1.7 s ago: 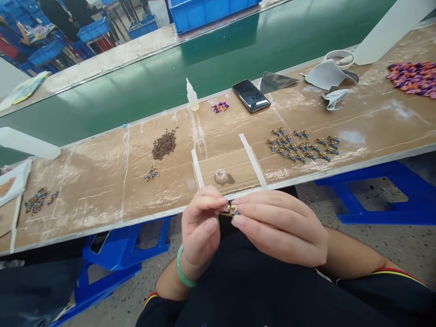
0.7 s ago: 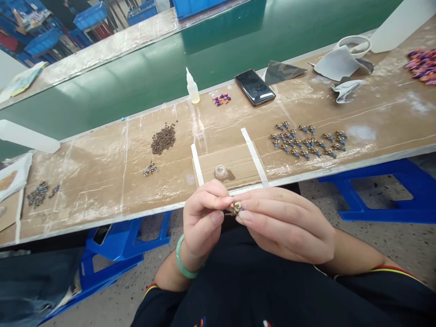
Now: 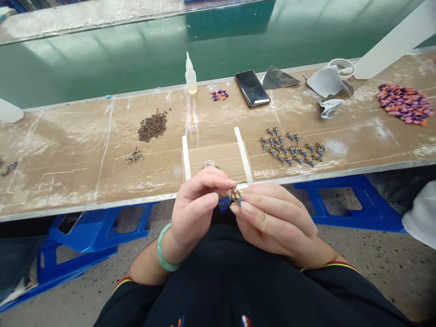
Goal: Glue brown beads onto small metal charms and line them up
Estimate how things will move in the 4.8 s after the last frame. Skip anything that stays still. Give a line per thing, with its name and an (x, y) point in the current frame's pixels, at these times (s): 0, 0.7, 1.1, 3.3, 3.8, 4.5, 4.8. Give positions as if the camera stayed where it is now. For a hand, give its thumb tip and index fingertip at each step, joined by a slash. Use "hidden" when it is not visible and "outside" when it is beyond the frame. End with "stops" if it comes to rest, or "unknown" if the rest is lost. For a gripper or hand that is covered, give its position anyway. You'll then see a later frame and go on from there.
gold and blue metal charm: (235, 195) (241, 200) (327, 158) hidden (318, 159) stops
gold and blue metal charm: hidden hidden hidden (149, 172) (172, 170) stops
left hand: (220, 198)/(236, 193) (232, 202)/(245, 189) (186, 168)/(191, 159) (146, 175)/(145, 179) (175, 172)/(171, 180) (147, 143)/(149, 144) (147, 142)/(149, 145)
right hand: (236, 203)/(237, 214) (243, 204)/(244, 212) (339, 164)/(334, 160) (253, 173)/(258, 187) unknown

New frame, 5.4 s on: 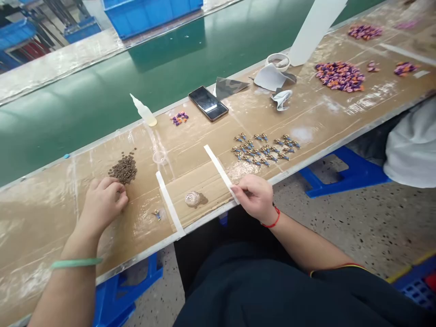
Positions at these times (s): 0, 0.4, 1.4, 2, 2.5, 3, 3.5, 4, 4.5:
small brown bead: hidden hidden hidden hidden hidden hidden (114, 197) (172, 232) (188, 229)
left hand: (126, 192)/(122, 196) (127, 195)/(123, 198) (119, 195)/(121, 192) (121, 195)/(122, 196) (116, 197)/(116, 198) (120, 195)/(122, 197) (113, 198)/(111, 199) (175, 231)/(163, 227) (192, 231)/(179, 225)

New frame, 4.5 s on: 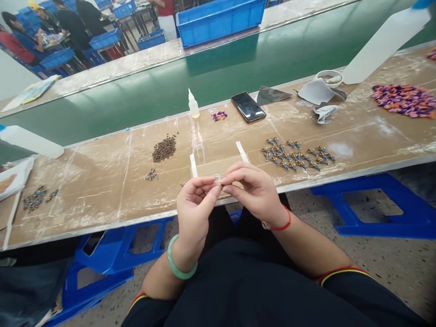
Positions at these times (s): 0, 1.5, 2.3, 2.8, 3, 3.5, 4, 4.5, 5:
small brown bead: (221, 185) hidden (180, 192) (168, 187) (169, 186) (167, 188) (192, 194) (196, 192) (199, 194)
thin wooden toothpick: hidden hidden hidden (198, 139) (198, 138) (205, 136) (213, 173) (196, 182) (197, 187)
left hand: (223, 187)/(213, 182) (220, 198)/(217, 202) (176, 189)/(185, 197) (165, 187)/(172, 191) (165, 186)/(172, 190) (164, 187)/(171, 191) (191, 192)/(195, 197) (194, 191)/(198, 195) (196, 191)/(202, 198)
right hand: (222, 187)/(219, 188) (221, 197)/(218, 200) (212, 155)/(211, 156) (195, 137)/(199, 139) (195, 136)/(198, 138) (201, 132)/(207, 139) (213, 168)/(219, 174) (203, 178)/(206, 185) (201, 187)/(203, 191)

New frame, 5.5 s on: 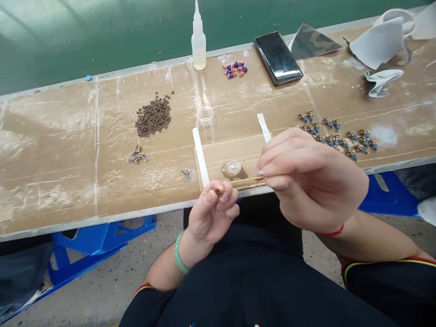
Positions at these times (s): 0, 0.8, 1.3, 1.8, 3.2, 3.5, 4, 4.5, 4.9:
gold and blue metal charm: (186, 174) (186, 174) (186, 174) (186, 174) (182, 176) (171, 183) (133, 273) (146, 283) (149, 279)
small brown bead: (217, 192) (218, 188) (220, 188) (219, 190) (125, 232) (126, 231) (146, 256) (151, 267) (154, 264)
thin wooden toothpick: (247, 180) (245, 161) (235, 184) (259, 144) hidden hidden (144, 275) hidden hidden
left hand: (219, 191)/(220, 198) (220, 187)/(220, 193) (222, 188)/(222, 195) (220, 190)/(220, 196) (118, 236)/(132, 230) (118, 238)/(139, 232) (130, 266)/(146, 256) (143, 281)/(158, 267) (148, 276)/(162, 263)
right hand: (266, 177)/(263, 185) (250, 158)/(253, 167) (246, 181)/(248, 191) (263, 135)/(262, 143) (188, 174)/(189, 176) (180, 182)/(180, 185) (155, 259)/(148, 269) (163, 270)/(159, 282) (167, 264)/(159, 277)

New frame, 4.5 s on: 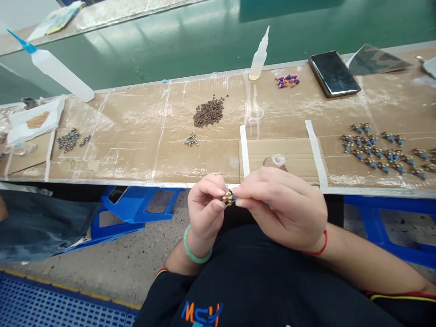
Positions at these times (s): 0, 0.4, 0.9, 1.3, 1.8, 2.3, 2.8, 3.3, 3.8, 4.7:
gold and blue metal charm: (229, 198) (231, 196) (238, 191) (240, 193) (243, 190) (259, 191) (279, 196) (285, 196) (290, 197) (306, 197)
small brown bead: (224, 198) (226, 197) (230, 191) (231, 190) (234, 187) (246, 186) hidden hidden hidden hidden
left hand: (222, 202)/(225, 203) (225, 200)/(229, 200) (226, 199)/(232, 193) (225, 204)/(232, 191) (228, 201)/(233, 192) (244, 204)/(245, 185) (250, 203)/(257, 185) (252, 199)/(265, 190) (257, 206)/(258, 193) (266, 209)/(273, 202)
right hand: (239, 196)/(234, 204) (241, 195)/(235, 201) (244, 193)/(239, 199) (248, 192)/(241, 200) (250, 192)/(243, 200) (257, 195)/(257, 201) (268, 199)/(272, 203) (272, 198)/(276, 205) (282, 198)/(278, 205) (301, 215)/(283, 215)

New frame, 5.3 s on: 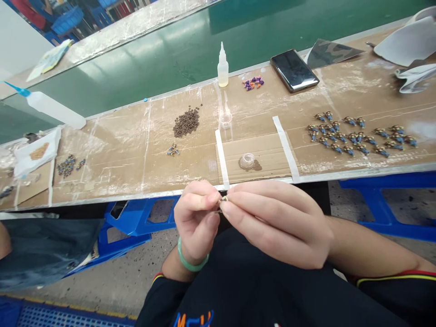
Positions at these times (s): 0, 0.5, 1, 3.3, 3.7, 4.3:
gold and blue metal charm: (223, 200) (224, 200) (224, 201) hidden (299, 205) (314, 201)
left hand: (218, 214)/(220, 203) (216, 211)/(221, 194) (217, 211)/(226, 199) unknown

